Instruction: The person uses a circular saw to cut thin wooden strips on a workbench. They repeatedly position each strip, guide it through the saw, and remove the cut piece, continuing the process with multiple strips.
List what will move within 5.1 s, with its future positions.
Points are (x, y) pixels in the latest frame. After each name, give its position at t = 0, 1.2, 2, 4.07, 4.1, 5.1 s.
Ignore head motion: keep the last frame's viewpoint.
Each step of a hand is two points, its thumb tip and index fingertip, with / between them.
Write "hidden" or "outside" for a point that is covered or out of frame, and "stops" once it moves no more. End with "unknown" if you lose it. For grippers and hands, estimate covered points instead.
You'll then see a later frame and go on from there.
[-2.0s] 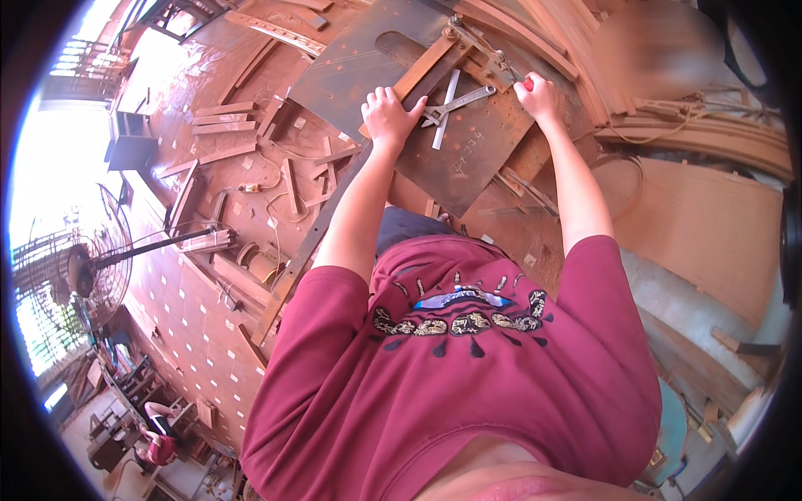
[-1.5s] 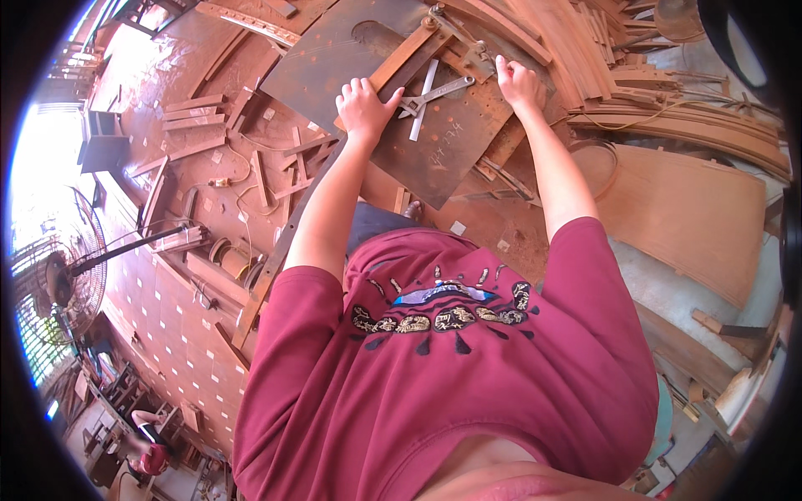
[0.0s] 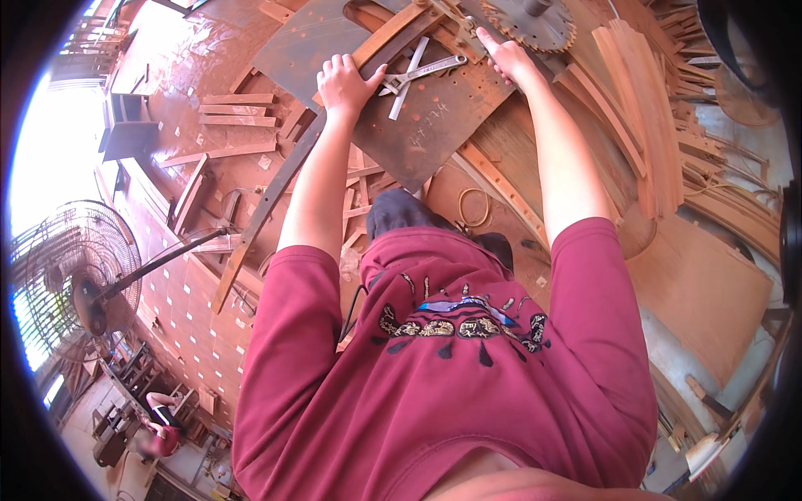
sliding metal saw table: (391, 78) (444, 107) (508, 181) (425, 93) (428, 97) (511, 176)
curved wooden strip: (376, 45) (431, 83) (511, 164) (410, 69) (412, 73) (507, 163)
red-handled toggle clamp: (469, 28) (523, 80) (590, 159) (511, 63) (513, 68) (587, 156)
left hand: (386, 69)/(350, 67) (439, 109)/(402, 102) (519, 189)/(488, 177) (427, 92)/(387, 83) (431, 95)/(391, 86) (518, 184)/(484, 169)
right hand: (477, 32)/(496, 68) (531, 84)/(544, 117) (597, 169)/(597, 191) (519, 86)/(524, 90) (522, 90)/(527, 95) (600, 189)/(594, 182)

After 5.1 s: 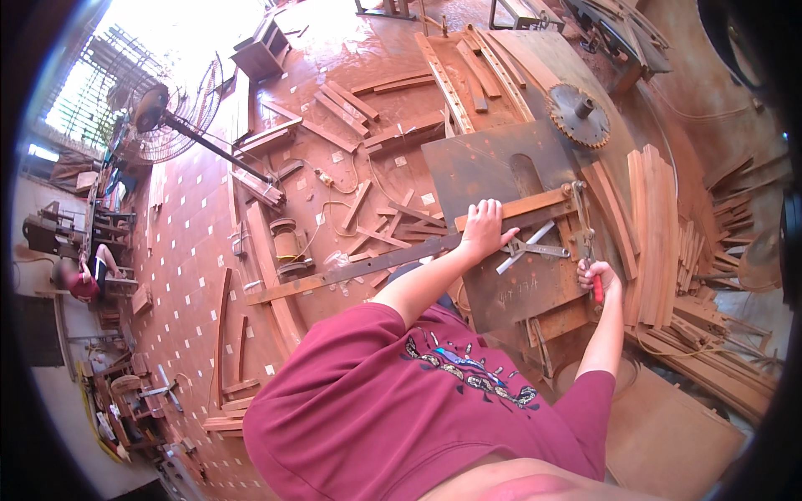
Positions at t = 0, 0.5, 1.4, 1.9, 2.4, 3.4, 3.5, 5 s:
sliding metal saw table: (514, 225) (491, 169) (466, 112) (479, 132) (510, 210) (495, 192) (493, 184) (475, 142)
curved wooden strip: (514, 208) (490, 152) (459, 93) (473, 111) (509, 189) (499, 169) (495, 161) (469, 109)
red-handled toggle clamp: (585, 240) (564, 180) (528, 111) (543, 130) (582, 218) (573, 199) (570, 190) (546, 130)
left hand: (516, 229)/(495, 205) (492, 171)/(471, 153) (464, 108)/(444, 93) (468, 130)/(450, 109) (504, 212)/(487, 187) (495, 192)/(486, 161) (492, 184)/(483, 153) (469, 129)/(455, 105)
right hand: (588, 275)/(585, 269) (568, 212)/(559, 207) (533, 136)/(528, 138) (551, 159)/(553, 154) (578, 255)/(582, 259) (573, 236)/(573, 228) (572, 226)/(575, 218) (555, 157)/(558, 159)

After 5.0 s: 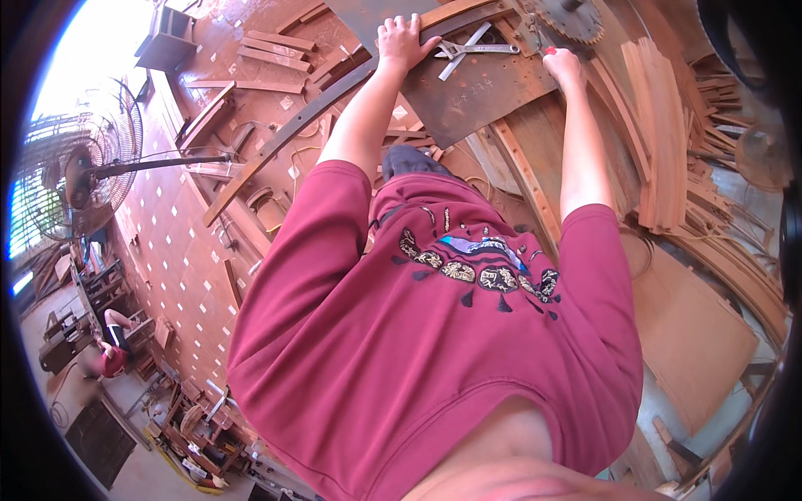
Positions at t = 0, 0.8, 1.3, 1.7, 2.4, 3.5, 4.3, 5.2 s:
sliding metal saw table: (451, 53) (534, 186) (519, 177) (489, 134) (444, 71) (509, 144) (505, 133) (422, 23)
curved wooden strip: (435, 16) hidden hidden hidden hidden (499, 113) (509, 106) outside
red-handled toggle clamp: (533, 28) hidden hidden hidden hidden (592, 130) (586, 125) (508, 11)
left hand: (440, 39)/(415, 15) (524, 162)/(500, 130) (503, 136)/(482, 106) (470, 77)/(443, 57) (415, 17)/(387, 9) (507, 138)/(473, 117) (504, 137)/(474, 115) (418, 21)/(388, 13)
right hand: (550, 58)/(552, 58) (609, 186)/(607, 191) (604, 165)/(600, 167) (577, 105)/(573, 110) (527, 33)/(528, 43) (597, 154)/(597, 161) (588, 164)/(585, 162) (524, 34)/(530, 34)

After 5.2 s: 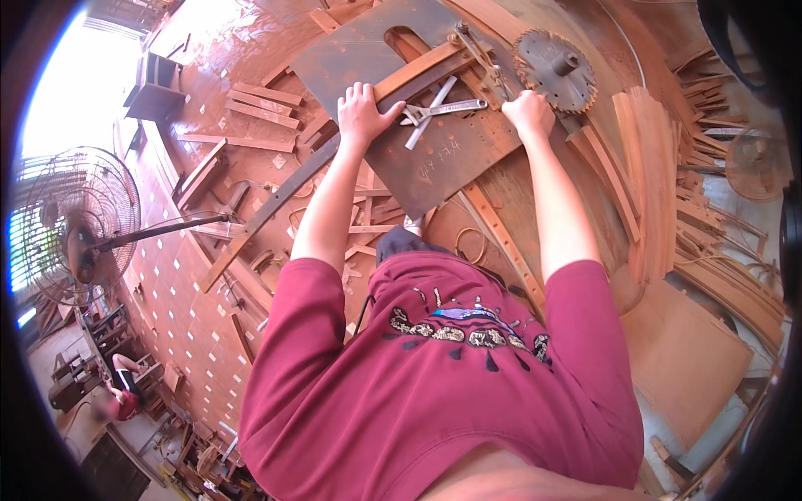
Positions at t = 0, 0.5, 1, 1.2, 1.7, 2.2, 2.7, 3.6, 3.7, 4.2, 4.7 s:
sliding metal saw table: (407, 103) (409, 93) (448, 144) (475, 173) (511, 228) (508, 221) (467, 159) (410, 97) (409, 94) (447, 136) (506, 212)
curved wooden strip: (401, 76) (401, 73) (446, 121) (471, 152) (511, 217) (509, 211) (461, 141) (403, 74) (402, 74) (441, 118) (508, 201)
red-handled toggle clamp: (495, 78) (490, 70) (534, 126) (554, 155) (586, 217) (583, 214) (548, 149) (494, 78) (492, 77) (531, 125) (579, 205)
left hand: (403, 103)/(371, 94) (403, 100)/(367, 92) (446, 152)/(409, 140) (470, 182)/(435, 169) (509, 245)/(479, 230) (505, 240)/(475, 222) (459, 172)/(426, 158) (403, 104)/(368, 90) (403, 103)/(368, 89) (441, 151)/(407, 135) (501, 233)/(471, 218)
right hand: (513, 104)/(519, 101) (512, 101)/(516, 99) (552, 154)/(552, 148) (570, 185)/(571, 178) (597, 244)/(597, 234) (593, 244)/(591, 239) (561, 177)/(562, 177) (514, 108)/(517, 115) (514, 107)/(517, 110) (549, 157)/(549, 155) (591, 234)/(590, 226)

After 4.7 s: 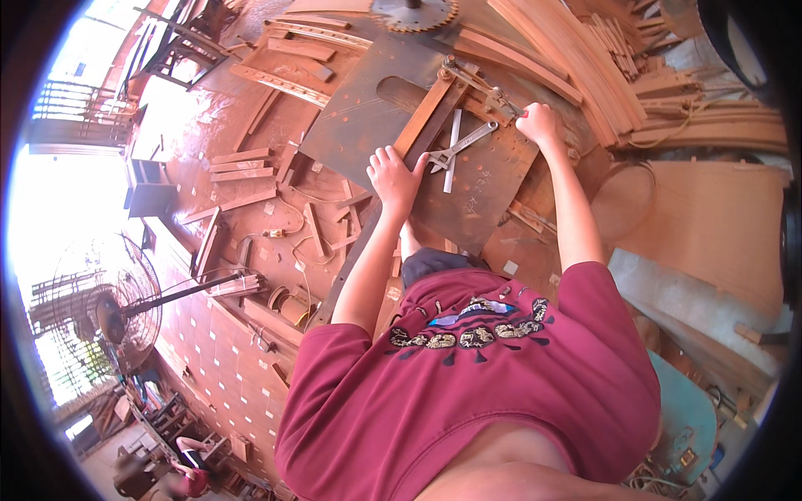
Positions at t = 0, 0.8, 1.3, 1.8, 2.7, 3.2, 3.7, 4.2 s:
sliding metal saw table: (424, 135) (435, 147) (363, 111) (312, 93) (395, 128) (444, 155) (438, 165) (447, 167)
curved wooden strip: (416, 123) (430, 136) (360, 96) (305, 81) (378, 107) (426, 129) (309, 217) (338, 230)
red-handled toggle clamp: (497, 100) (515, 112) (427, 62) (356, 38) (455, 73) (514, 103) (519, 108) (539, 116)
left hand: (426, 154)/(392, 154) (442, 164)/(407, 160) (365, 119)/(336, 120) (310, 94)/(285, 97) (369, 133)/(356, 132) (421, 153)/(405, 153) (298, 255)/(298, 255) (326, 261)/(315, 264)
right hand: (525, 120)/(523, 116) (539, 130)/(542, 127) (459, 79)/(466, 79) (390, 51)/(400, 49) (486, 91)/(488, 90) (552, 118)/(552, 116) (557, 128)/(558, 135) (567, 136)/(566, 142)

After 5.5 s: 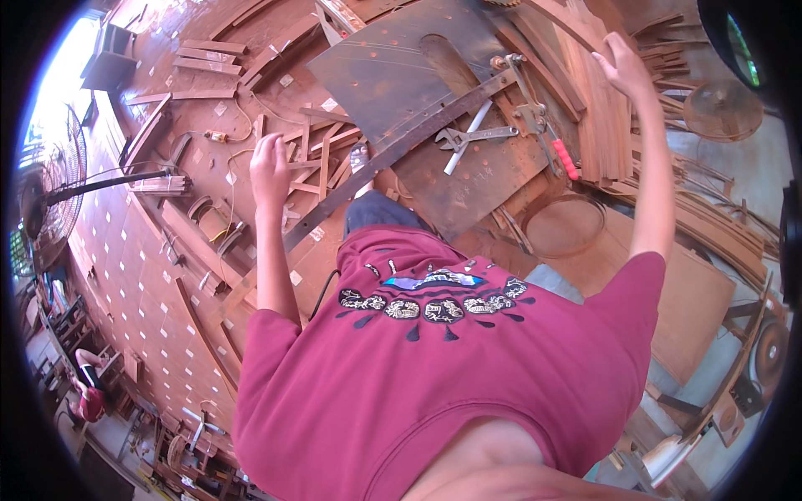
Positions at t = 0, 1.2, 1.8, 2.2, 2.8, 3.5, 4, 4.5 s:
sliding metal saw table: (432, 123) (432, 123) (432, 123) (439, 111) (424, 100) (377, 60) (350, 40) outside
curved wooden strip: (570, 25) (443, 69) (449, 87) (443, 90) (429, 80) (383, 26) outside outside
red-handled toggle clamp: (536, 119) (535, 112) (534, 118) (530, 112) (514, 92) hidden hidden outside
left hand: (279, 142)/(277, 136) (413, 101)/(411, 84) (426, 119)/(418, 100) (438, 122)/(416, 94) (426, 112)/(402, 84) (379, 53)/(361, 38) (330, 32)/(312, 23) outside
right hand: (594, 53)/(602, 44) (554, 129)/(564, 150) (582, 126)/(580, 144) (564, 146)/(557, 146) (536, 101)/(524, 130) (505, 134)/(493, 139) (441, 72)/(445, 82) outside

